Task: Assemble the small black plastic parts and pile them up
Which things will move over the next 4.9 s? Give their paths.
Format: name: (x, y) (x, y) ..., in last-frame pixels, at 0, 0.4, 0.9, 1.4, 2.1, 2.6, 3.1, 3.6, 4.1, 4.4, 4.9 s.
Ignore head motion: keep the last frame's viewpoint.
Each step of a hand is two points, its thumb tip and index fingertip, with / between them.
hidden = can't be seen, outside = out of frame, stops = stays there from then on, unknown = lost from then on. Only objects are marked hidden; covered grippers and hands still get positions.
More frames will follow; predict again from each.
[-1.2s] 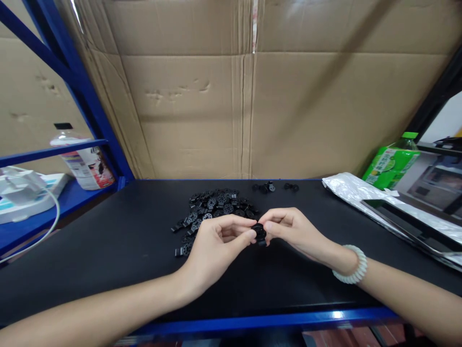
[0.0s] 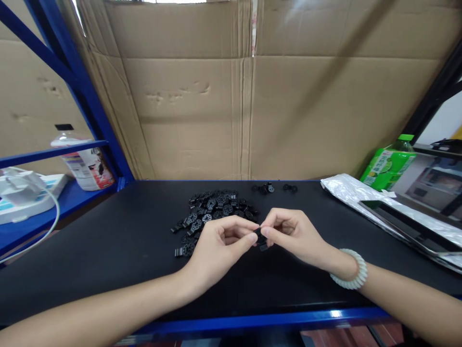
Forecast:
small black plastic clip: (261, 237) (235, 204) hidden hidden hidden hidden hidden hidden hidden hidden hidden
small black plastic clip: (289, 188) (289, 188) (289, 188) (287, 189) (249, 234) (252, 240) (255, 242) (248, 231) (207, 197) hidden hidden
left hand: (258, 236)/(260, 231) (236, 203)/(236, 201) (244, 222)/(252, 220) (252, 244)/(264, 245) (259, 237)/(267, 235) (259, 235)/(263, 243) (258, 237)/(265, 242) (250, 220)/(250, 224) (213, 189)/(215, 187) (256, 234)/(261, 230) (262, 253)/(268, 255)
right hand: (259, 230)/(264, 236) (270, 207)/(262, 209) (303, 179)/(300, 178) (296, 191)/(288, 190) (260, 234)/(256, 223) (258, 233)/(257, 238) (260, 232)/(267, 242) (259, 230)/(255, 226) (268, 209)/(265, 211) (280, 192)/(276, 189) (266, 181)/(266, 180)

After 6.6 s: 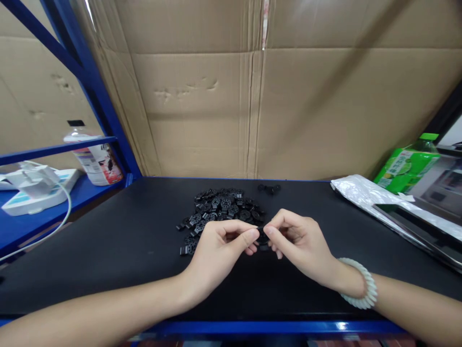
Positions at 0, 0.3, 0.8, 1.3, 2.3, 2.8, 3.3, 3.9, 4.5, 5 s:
small black plastic clip: (263, 238) (257, 226) (216, 197) hidden hidden hidden hidden hidden hidden hidden
small black plastic clip: (274, 190) (274, 190) (274, 190) (274, 190) (262, 230) (262, 237) (230, 194) hidden hidden hidden
small black plastic clip: (261, 188) (261, 188) (261, 188) (261, 188) (261, 188) (261, 188) (261, 188) (261, 188) (263, 193) (262, 229)
left hand: (261, 232)/(266, 238) (253, 216)/(253, 223) (217, 192)/(219, 192) (262, 257)/(275, 251) (267, 246)/(256, 220) (268, 240)/(253, 226) (235, 196)/(228, 190) (221, 194)/(226, 193) (250, 224)/(253, 211) (259, 229)/(255, 225)
right hand: (265, 228)/(272, 240) (268, 223)/(265, 230) (293, 183)/(287, 188) (285, 195)/(276, 192) (266, 227)/(264, 224) (264, 232)/(263, 236) (271, 212)/(260, 216) (271, 188)/(268, 185) (262, 202)/(260, 191) (259, 243)/(257, 225)

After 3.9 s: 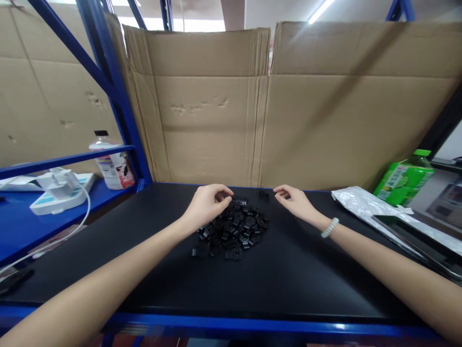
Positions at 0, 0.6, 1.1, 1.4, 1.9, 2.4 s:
small black plastic clip: (263, 196) (269, 200) (276, 225) (278, 227) (273, 231) (244, 201)
left hand: (230, 201)/(234, 199) (257, 228)/(259, 216) (266, 233)/(262, 229) (268, 234)/(262, 236) (269, 235)/(263, 238) (243, 202)/(241, 204)
right hand: (275, 197)/(272, 193) (267, 209)/(265, 199) (265, 245)/(263, 229) (268, 232)/(266, 236) (269, 235)/(268, 242) (274, 216)/(265, 219)

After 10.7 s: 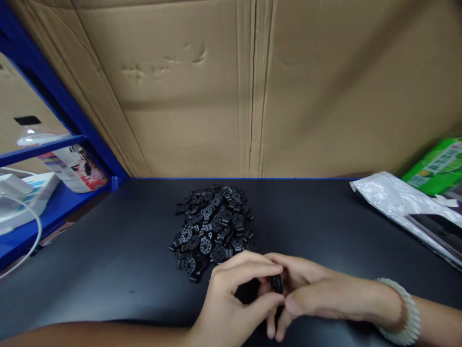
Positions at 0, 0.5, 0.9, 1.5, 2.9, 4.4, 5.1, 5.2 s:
small black plastic clip: (277, 284) (282, 292) (286, 296) (285, 300) (296, 213) stops
small black plastic clip: hidden hidden hidden hidden (250, 241) (279, 279) (287, 302) (287, 302)
left hand: (279, 298)/(289, 278) (283, 303)/(294, 284) (285, 303)/(297, 285) (284, 305)/(294, 293) (279, 321)/(303, 315) (279, 288)/(284, 274) (291, 310)/(307, 304) (291, 310)/(307, 303)
right hand: (285, 316)/(261, 282) (288, 315)/(266, 295) (293, 314)/(267, 292) (291, 313)/(268, 297) (287, 259)/(256, 248) (291, 288)/(264, 268) (298, 319)/(274, 301) (298, 317)/(275, 301)

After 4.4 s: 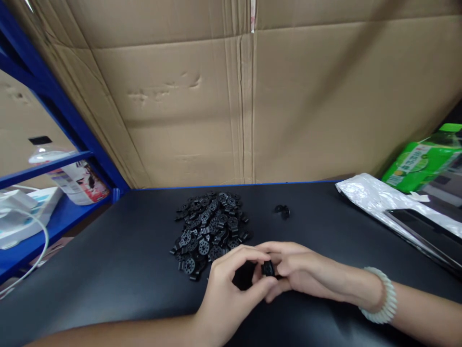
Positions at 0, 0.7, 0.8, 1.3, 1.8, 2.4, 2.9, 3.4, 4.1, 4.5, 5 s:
small black plastic clip: (268, 269) (274, 287) (274, 287) (273, 284) (267, 265) (274, 229) (279, 208) stops
small black plastic clip: hidden hidden hidden hidden hidden hidden (258, 239) (264, 256) (270, 270) (274, 278) (273, 284)
left hand: (269, 278)/(272, 264) (279, 295)/(292, 288) (279, 296)/(292, 288) (277, 292)/(289, 285) (254, 258)/(264, 256) (270, 301)/(291, 296) (273, 307)/(294, 308) (261, 259)/(259, 264) (270, 278)/(279, 263) (277, 284)/(288, 275) (272, 284)/(286, 279)
right hand: (277, 275)/(255, 260) (285, 303)/(264, 288) (285, 301)/(265, 289) (285, 296)/(268, 287) (285, 286)/(258, 260) (286, 233)/(262, 216) (269, 250)/(258, 238) (269, 251)/(259, 256) (274, 277)/(251, 253) (284, 291)/(259, 272) (284, 297)/(267, 280)

